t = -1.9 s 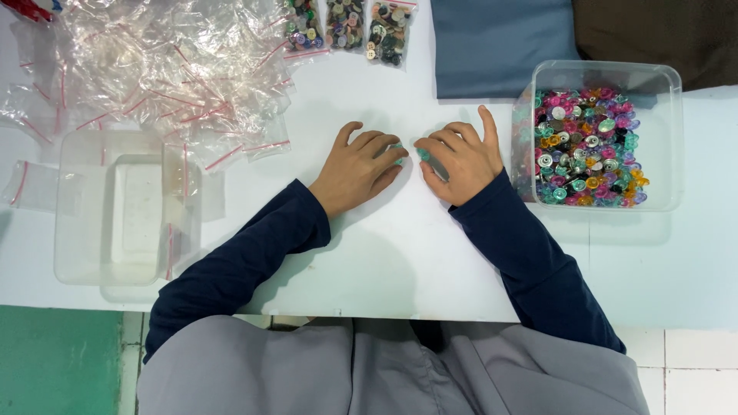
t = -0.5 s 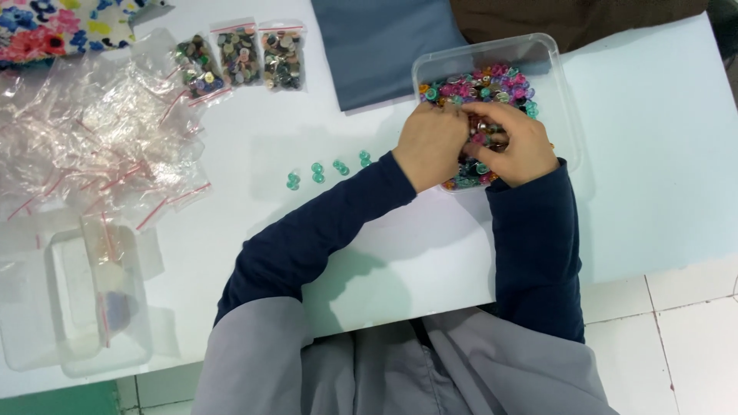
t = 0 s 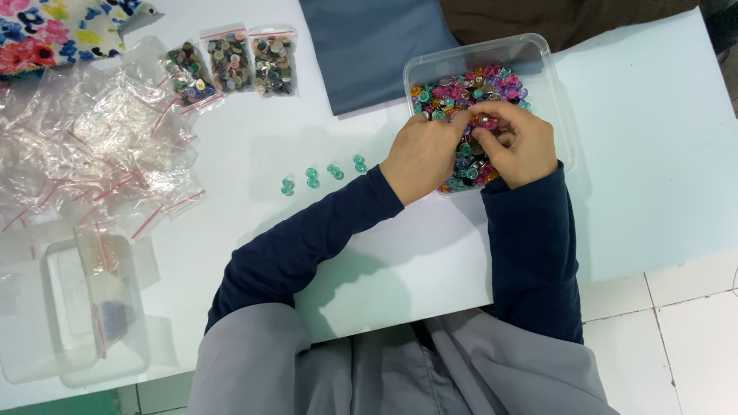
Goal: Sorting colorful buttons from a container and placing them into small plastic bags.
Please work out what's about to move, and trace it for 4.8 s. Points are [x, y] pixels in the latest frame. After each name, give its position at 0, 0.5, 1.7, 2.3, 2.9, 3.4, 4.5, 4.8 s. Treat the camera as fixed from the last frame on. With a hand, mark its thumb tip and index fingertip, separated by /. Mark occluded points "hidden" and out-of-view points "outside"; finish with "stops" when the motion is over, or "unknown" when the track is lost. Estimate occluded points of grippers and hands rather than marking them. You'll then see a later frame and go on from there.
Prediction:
small clear zip bag: hidden hidden hidden hidden hidden [138, 218] [163, 212] [217, 215]
teal button: hidden hidden [318, 154] [245, 206] [251, 205] stops
teal button: hidden hidden [399, 141] [255, 206] stops
left hand: [443, 146]/[460, 121] [447, 157]/[462, 136] [315, 161]/[313, 147] [242, 213]/[238, 205] [247, 216]/[240, 203] [191, 234]/[179, 230] [202, 253]/[184, 253] [214, 223]/[213, 218]
right hand: [478, 129]/[473, 105] [468, 158]/[468, 128] [396, 148]/[402, 123] [258, 210]/[251, 203] [257, 206]/[243, 191] [201, 234]/[171, 218] [196, 245]/[189, 245] [239, 217]/[234, 205]

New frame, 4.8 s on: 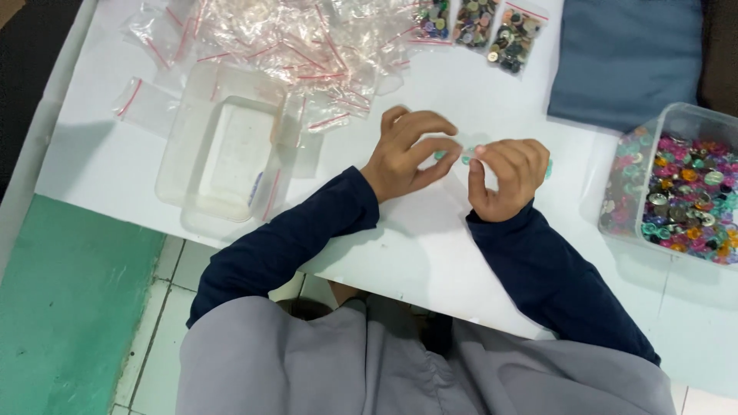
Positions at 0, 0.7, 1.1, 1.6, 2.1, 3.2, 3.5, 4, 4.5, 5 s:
small clear zip bag: [457, 148] [442, 169] [446, 149] [439, 144] [444, 150] [431, 137] [415, 115] [439, 137] [445, 149] [447, 150]
teal button: [438, 156] [438, 156] [438, 156] [438, 156] [438, 156] [438, 156] [440, 155] [494, 122] [461, 147] [431, 170]
teal button: [442, 152] [442, 152] [442, 152] [442, 152] [442, 152] [442, 152] [442, 151] [495, 119] [475, 133] [454, 146]
left hand: [456, 153]/[455, 148] [461, 127]/[464, 131] [463, 133]/[452, 136] [446, 105]/[469, 123] [457, 125]/[479, 138] [447, 117]/[467, 119] [417, 81]/[445, 82] [452, 113]/[476, 118] [462, 129]/[479, 134] [460, 128]/[476, 136]
right hand: [471, 159]/[476, 147] [475, 140]/[476, 135] [475, 135]/[475, 136] [480, 138]/[483, 141] [473, 144]/[483, 137] [477, 154]/[487, 148] [447, 160]/[438, 145] [496, 126]/[496, 114] [482, 135]/[483, 124] [469, 147]/[473, 148]

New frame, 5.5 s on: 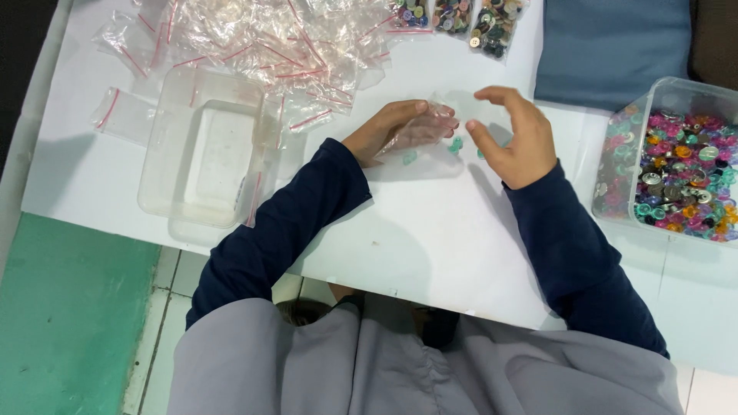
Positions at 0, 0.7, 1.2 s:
small clear zip bag: [417, 134] [419, 126] [440, 128]
pair of teal buttons: [455, 145] [446, 133] [474, 118]
left hand: [428, 98]/[444, 115] [425, 88]/[446, 115] [451, 118]/[459, 125]
right hand: [472, 121]/[478, 97] [446, 139]/[449, 134] [478, 126]/[472, 108]

